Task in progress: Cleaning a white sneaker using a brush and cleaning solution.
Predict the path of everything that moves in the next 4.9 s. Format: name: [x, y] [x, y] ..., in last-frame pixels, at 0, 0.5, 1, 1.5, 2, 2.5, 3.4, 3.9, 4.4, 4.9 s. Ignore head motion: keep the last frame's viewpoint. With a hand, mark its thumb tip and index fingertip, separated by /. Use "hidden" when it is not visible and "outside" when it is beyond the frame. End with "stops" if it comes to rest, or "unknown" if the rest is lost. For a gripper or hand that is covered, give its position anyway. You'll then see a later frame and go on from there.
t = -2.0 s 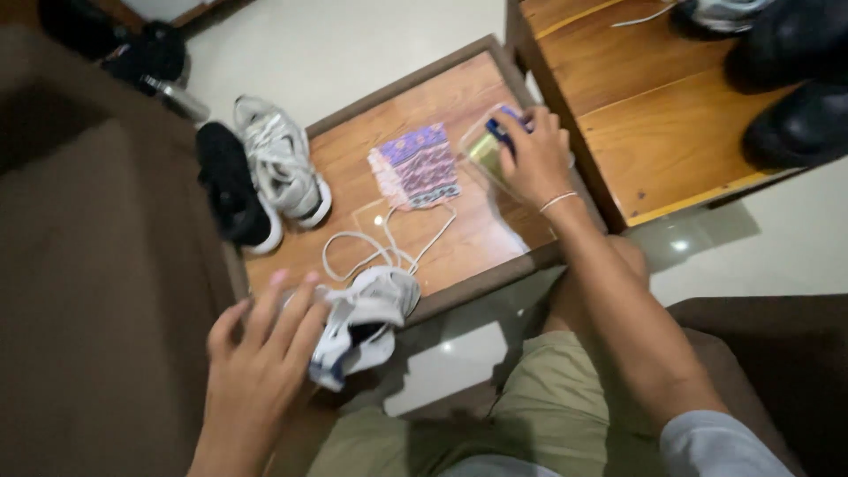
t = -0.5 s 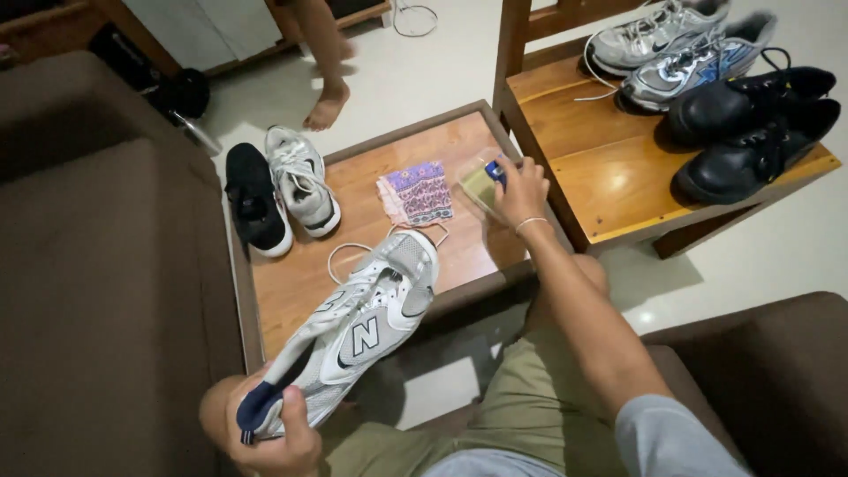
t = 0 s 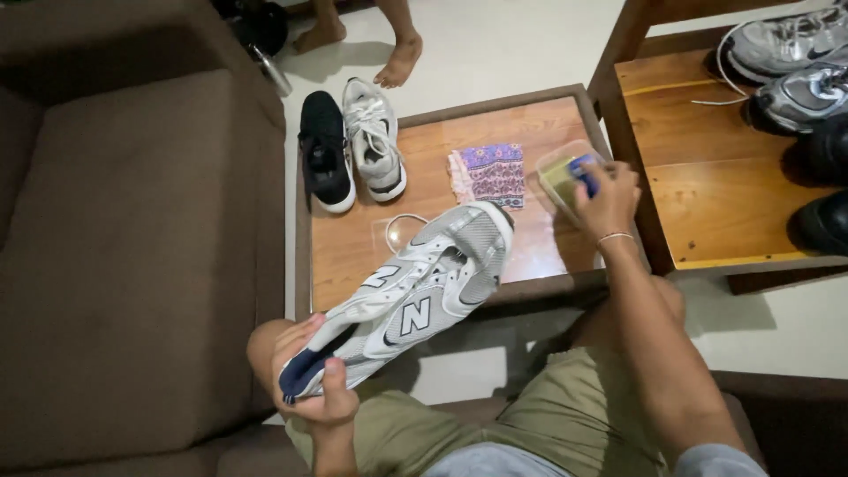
white New Balance sneaker: [400, 299] [419, 307] [440, 313] [443, 321] [437, 328] [443, 316] [410, 300] [422, 321] [419, 322] [417, 305]
blue shoe brush: [586, 175] [521, 242] [501, 271] [477, 302] [499, 300] [552, 260] [595, 172] [485, 250] [560, 252] [504, 311]
left hand: [333, 357]/[315, 332] [368, 375]/[350, 357] [401, 378]/[382, 364] [412, 392]/[391, 377] [405, 393]/[385, 376] [395, 373]/[379, 363] [355, 364]/[338, 347] [388, 384]/[371, 368] [347, 386]/[341, 366] [349, 362]/[349, 355]
right hand: [584, 187]/[581, 165] [511, 261]/[506, 230] [494, 283]/[489, 249] [476, 319]/[449, 289] [495, 315]/[479, 289] [539, 269]/[544, 240] [594, 182]/[592, 158] [476, 275]/[458, 247] [556, 259]/[558, 230] [493, 327]/[491, 306]

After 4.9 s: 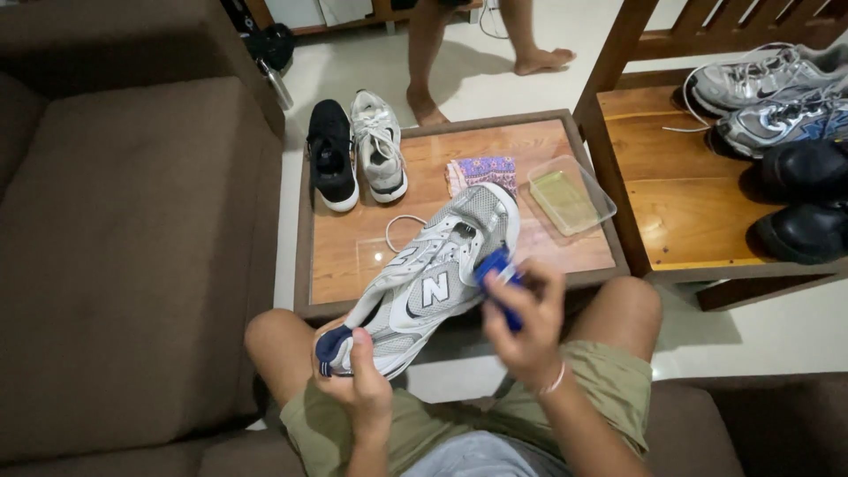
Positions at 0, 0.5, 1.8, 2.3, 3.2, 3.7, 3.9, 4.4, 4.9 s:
white New Balance sneaker: [421, 281] [437, 274] [413, 281] [429, 279] [443, 273] [449, 269] [454, 269] [452, 280] [426, 272]
blue shoe brush: [502, 285] [461, 320] [562, 195] [578, 209] [580, 184] [520, 249] [483, 303] [515, 275] [576, 187]
left hand: [357, 331]/[355, 326] [373, 327]/[367, 322] [351, 324]/[343, 321] [375, 314]/[366, 312] [404, 297]/[394, 291] [409, 311]/[399, 300] [408, 321]/[398, 306] [410, 334]/[395, 317] [369, 321]/[357, 311]
right hand: [492, 302]/[491, 279] [454, 337]/[442, 322] [558, 204]/[559, 190] [570, 213]/[578, 198] [576, 189]/[578, 175] [512, 256]/[509, 232] [471, 314]/[464, 290] [512, 294]/[501, 269] [572, 195]/[574, 180]

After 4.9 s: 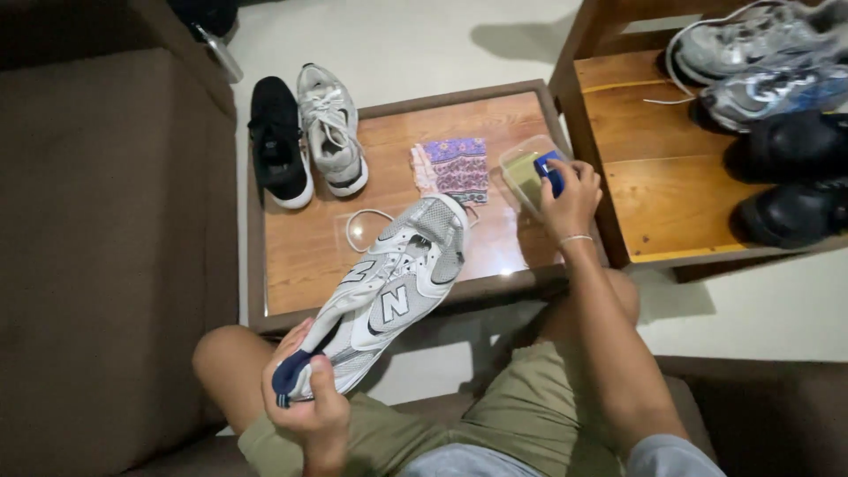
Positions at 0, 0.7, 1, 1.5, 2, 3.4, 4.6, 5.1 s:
white New Balance sneaker: [382, 291] [401, 278] [399, 282] [400, 272] [419, 260] [409, 251] stops
blue shoe brush: [551, 172] [548, 178] [571, 183] [512, 251] [440, 319] [544, 182] [566, 172] [542, 187]
left hand: [316, 356]/[302, 343] [336, 337]/[322, 321] [319, 331]/[311, 314] [323, 322]/[316, 328] [352, 312]/[340, 300] [402, 305]/[385, 290] [409, 310]/[408, 284] [400, 248]/[397, 247]
right hand: [548, 181]/[549, 164] [545, 190]/[538, 170] [566, 187]/[572, 167] [501, 266]/[500, 247] [433, 342]/[422, 323] [540, 192]/[538, 176] [561, 182]/[561, 167] [531, 193]/[534, 178]

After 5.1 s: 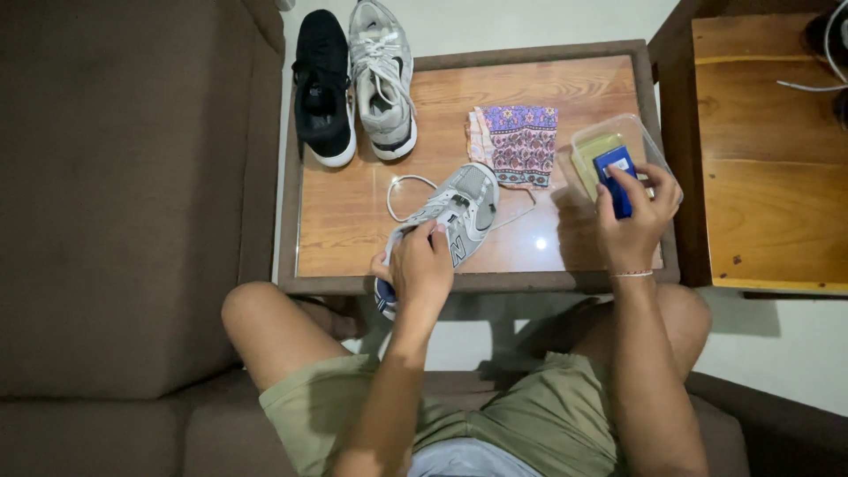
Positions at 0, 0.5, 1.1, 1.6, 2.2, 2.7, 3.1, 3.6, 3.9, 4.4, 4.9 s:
white New Balance sneaker: [444, 228] [437, 231] [437, 232] [446, 228] [451, 255] [463, 323] [464, 357] [445, 337] [438, 339] [429, 318] [403, 304]
blue shoe brush: [616, 180] [463, 225] [471, 233] [511, 194] [497, 255] [575, 305] [584, 353] [446, 421] [478, 378] [452, 371] [642, 160]
left hand: [439, 227]/[436, 224] [438, 241]/[434, 228] [444, 247]/[427, 247] [449, 261]/[419, 229] [418, 302]/[380, 319] [417, 379]/[377, 402] [413, 408]/[372, 428] [398, 392]/[364, 417] [398, 384]/[369, 411] [388, 343]/[375, 369] [366, 315]/[356, 350]
right hand: [601, 185]/[610, 169] [454, 233]/[448, 211] [463, 242]/[456, 218] [503, 201]/[503, 181] [485, 275]/[482, 250] [563, 307]/[579, 280] [572, 353]/[582, 331] [435, 431]/[427, 416] [466, 384]/[464, 366] [441, 379]/[434, 361] [630, 168]/[639, 142]

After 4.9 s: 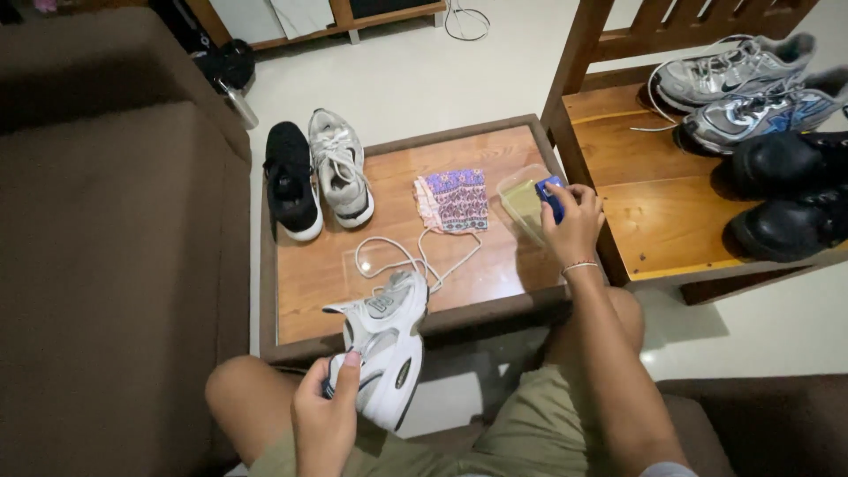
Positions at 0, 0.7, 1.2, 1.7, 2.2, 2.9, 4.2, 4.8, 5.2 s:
white New Balance sneaker: [382, 342] [386, 295] [382, 255] [380, 264] [385, 273] [385, 287] [419, 291] [398, 314] [389, 310]
blue shoe brush: [553, 197] [552, 204] [537, 237] [429, 267] [428, 283] [426, 288] [411, 304] [490, 256] [472, 261]
left hand: [350, 357]/[345, 392] [366, 308]/[361, 305] [376, 241]/[320, 213] [370, 263]/[350, 253] [411, 252]/[349, 227] [356, 290]/[325, 284] [359, 330]/[352, 318] [329, 340]/[326, 328] [318, 342]/[318, 340]
right hand: [546, 205]/[546, 185] [545, 211]/[544, 195] [528, 242]/[535, 225] [422, 280]/[432, 247] [421, 290]/[434, 260] [410, 307]/[403, 281] [398, 330]/[386, 299] [480, 267]/[476, 239] [459, 284]/[449, 256]

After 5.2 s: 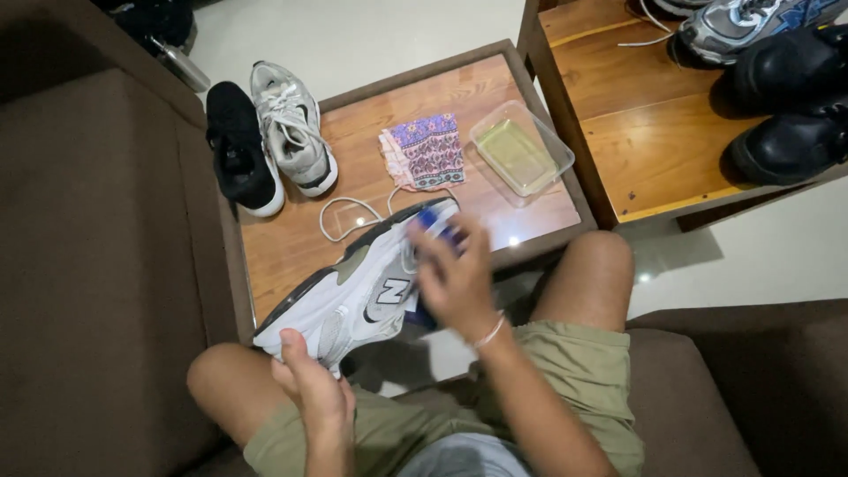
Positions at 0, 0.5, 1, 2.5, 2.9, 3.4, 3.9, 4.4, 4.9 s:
white New Balance sneaker: [360, 289] [347, 306] [378, 291] [377, 292] [378, 288] [383, 280] [367, 283] [358, 258] [381, 242]
blue shoe brush: [440, 229] [515, 141] [531, 137] [522, 149] [511, 170] [450, 226] [486, 195] [532, 137] [522, 148]
left hand: [284, 335]/[289, 328] [254, 334]/[292, 305] [309, 319]/[308, 294] [281, 324]/[307, 292] [294, 326]/[311, 303] [341, 318]/[318, 306] [307, 332]/[288, 317] [355, 271]/[297, 244] [395, 248]/[318, 176]
right hand: [429, 256]/[413, 228] [513, 153]/[511, 131] [526, 151]/[520, 128] [516, 163]/[508, 142] [505, 172]/[506, 146] [439, 235]/[435, 208] [483, 198]/[484, 171] [525, 151]/[522, 128] [516, 156]/[514, 136]

